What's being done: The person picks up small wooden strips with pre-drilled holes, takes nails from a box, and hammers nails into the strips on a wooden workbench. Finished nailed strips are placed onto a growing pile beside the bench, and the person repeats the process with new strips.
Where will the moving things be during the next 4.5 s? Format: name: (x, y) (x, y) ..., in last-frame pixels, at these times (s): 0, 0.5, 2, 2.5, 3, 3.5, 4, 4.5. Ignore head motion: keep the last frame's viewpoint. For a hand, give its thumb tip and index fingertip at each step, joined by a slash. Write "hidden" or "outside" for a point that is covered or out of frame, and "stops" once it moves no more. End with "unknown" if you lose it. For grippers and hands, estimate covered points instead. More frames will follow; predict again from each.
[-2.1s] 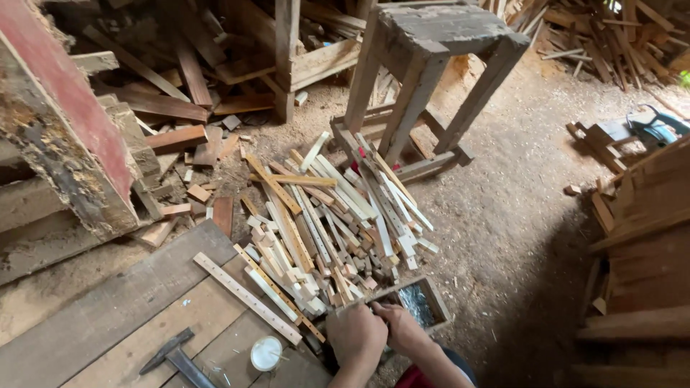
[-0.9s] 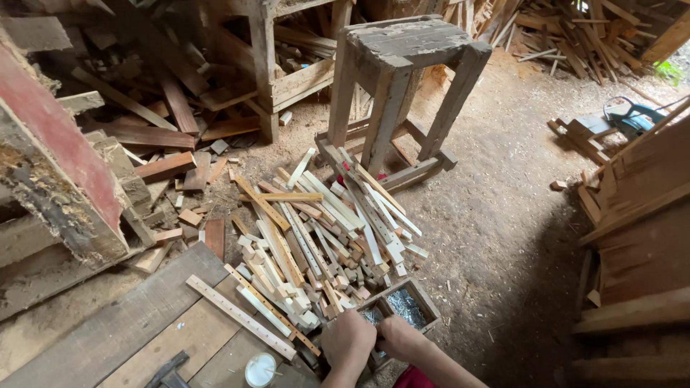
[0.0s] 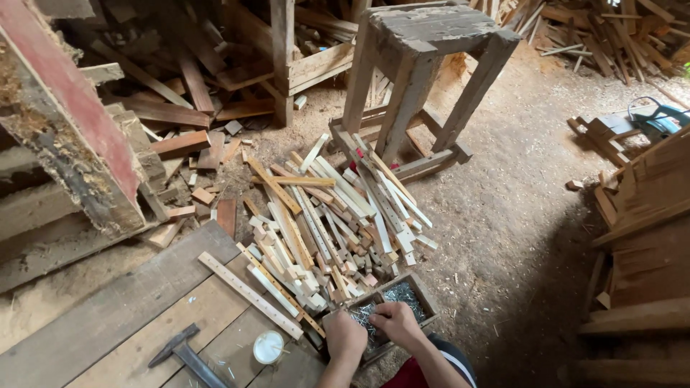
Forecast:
short wooden strip with blocks: hidden hidden hidden hidden hidden (292, 268) (197, 316) (158, 358)
handful of small nails: (367, 316) (348, 303) (218, 377) outside stops
left hand: (356, 327)/(349, 323) (334, 289)/(347, 294) (178, 380)/(201, 370) (208, 338)/(212, 329) (187, 355)/(190, 347) (202, 337)/(206, 326) (191, 324)/(211, 307) (167, 358)/(161, 347)
right hand: (370, 317)/(372, 326) (339, 309)/(336, 299) (224, 373)/(215, 375) (231, 335)/(234, 337) (221, 355)/(219, 366) (285, 266)/(296, 274) (239, 348)/(236, 354) outside

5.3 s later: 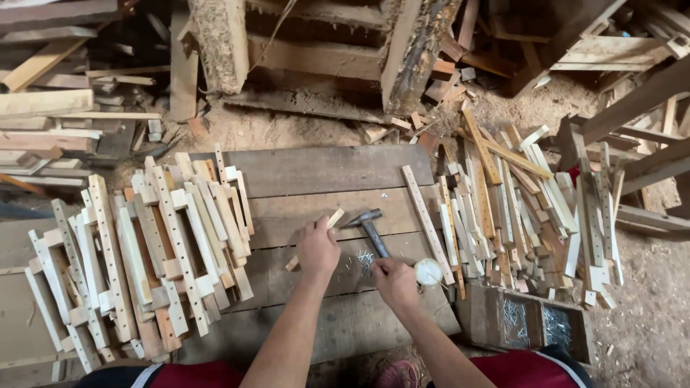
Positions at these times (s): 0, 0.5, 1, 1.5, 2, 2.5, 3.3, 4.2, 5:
metal hammer: (374, 236) (374, 236) (374, 236) (367, 219) (373, 227) (354, 217) (352, 218) (357, 212) (359, 217)
left hand: (331, 231)/(328, 219) (331, 227)/(329, 211) (337, 225)/(335, 219) (332, 215)/(334, 212) (331, 218)/(334, 213) (334, 219)/(334, 211) (334, 217)/(335, 216) (329, 220)/(325, 209) (328, 219)/(326, 210)
right hand: (373, 265)/(373, 262) (375, 256)/(372, 256) (342, 216)/(342, 215) (364, 224)/(365, 222) (372, 241)/(379, 244) (364, 239)/(358, 246) (360, 236)/(359, 255) (362, 235)/(356, 246) (362, 236)/(360, 251)

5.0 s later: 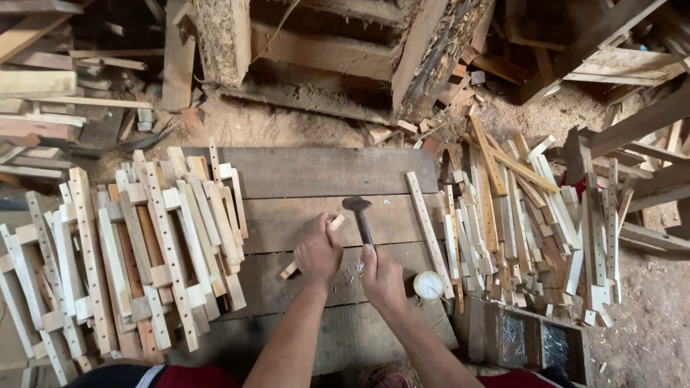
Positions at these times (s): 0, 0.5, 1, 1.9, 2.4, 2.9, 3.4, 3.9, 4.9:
metal hammer: (362, 225) (353, 230) (377, 223) (376, 223) (376, 223) (376, 223) (376, 223) (376, 223) (365, 235)
left hand: (330, 227)/(327, 216) (330, 228)/(329, 220) (336, 232)/(335, 220) (340, 230)/(338, 227) (348, 239)/(347, 240) (365, 280)/(362, 277) (361, 262)/(362, 257) (361, 255)/(363, 253) (335, 229)/(337, 226)
right hand: (366, 247)/(362, 262) (354, 251)/(359, 268) (375, 256)/(379, 253) (345, 230)/(342, 221) (369, 245)/(372, 238) (370, 278)/(371, 275) (380, 271)/(379, 272) (370, 258)/(366, 260) (374, 267)/(368, 275)

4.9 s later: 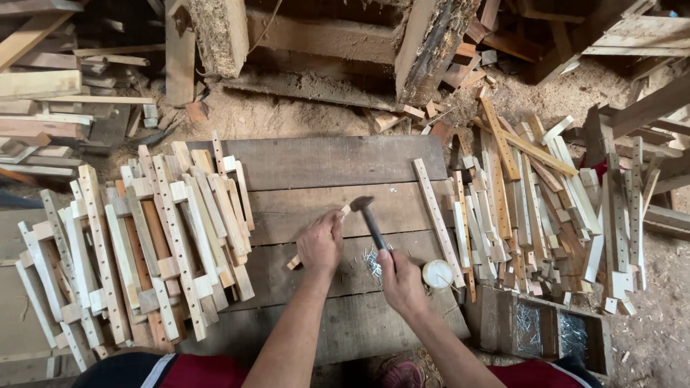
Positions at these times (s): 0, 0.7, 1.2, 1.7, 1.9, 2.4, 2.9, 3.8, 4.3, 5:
metal hammer: (371, 224) (365, 231) (362, 236) (367, 237) (358, 233) (363, 231) (355, 225) (391, 213) stops
short wooden strip with blocks: (320, 236) (319, 236) (320, 237) (318, 236) (319, 240) (319, 237) (319, 240) (299, 231) (303, 243) (320, 234)
left hand: (340, 218)/(342, 215) (339, 216)/(341, 216) (334, 227)/(340, 213) (338, 224)/(338, 215) (337, 226)/(337, 213) (339, 226)/(340, 219) (337, 226)/(336, 225) (326, 271)/(335, 246) (326, 261)/(321, 262) (346, 221)/(351, 208)
right hand: (380, 256)/(374, 265) (376, 262)/(372, 272) (371, 264)/(373, 273) (373, 264)/(372, 270) (363, 257)/(370, 273) (369, 260)/(369, 271) (362, 250)/(367, 268) (375, 264)/(380, 265) (381, 259)/(385, 259) (374, 230)/(375, 230)

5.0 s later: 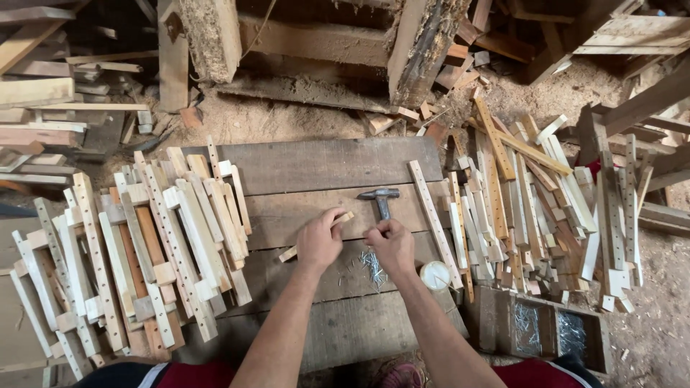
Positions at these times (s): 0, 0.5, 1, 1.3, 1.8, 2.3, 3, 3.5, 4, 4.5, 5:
metal hammer: (384, 210) (384, 210) (384, 210) (384, 210) (384, 210) (384, 210) (383, 203) (361, 226) (372, 227) (362, 229) (364, 226)
right hand: (369, 233)/(371, 233) (371, 254)/(377, 254) (378, 261)/(380, 260) (385, 259)/(383, 258) (359, 221)/(354, 220) (351, 220)/(356, 209) (380, 233)/(382, 230) (374, 253)/(367, 261) (382, 258)/(369, 258) (371, 255)/(366, 266) (374, 253)/(365, 259)

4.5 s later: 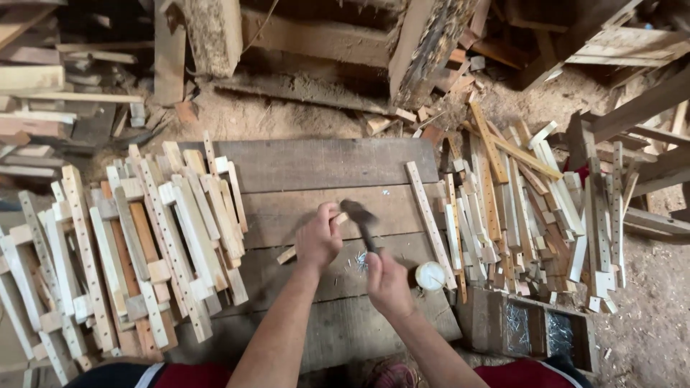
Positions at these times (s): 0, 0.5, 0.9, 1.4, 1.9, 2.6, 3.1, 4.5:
metal hammer: (364, 230) (366, 226) (359, 228) (379, 216) (388, 218) (388, 216) (388, 216) (362, 237)
left hand: (334, 223)/(336, 208) (340, 227)/(334, 208) (340, 226)/(335, 210) (339, 231)/(336, 215) (342, 230)/(342, 221) (351, 232)/(346, 217) (348, 227)/(350, 224) (342, 227)/(347, 219)
right hand: (371, 256)/(365, 267) (374, 254)/(365, 260) (363, 253)/(365, 267) (380, 240)/(381, 256) (381, 244)/(388, 234) (364, 227)/(361, 224) (355, 227)/(352, 230) (373, 262)/(374, 274)

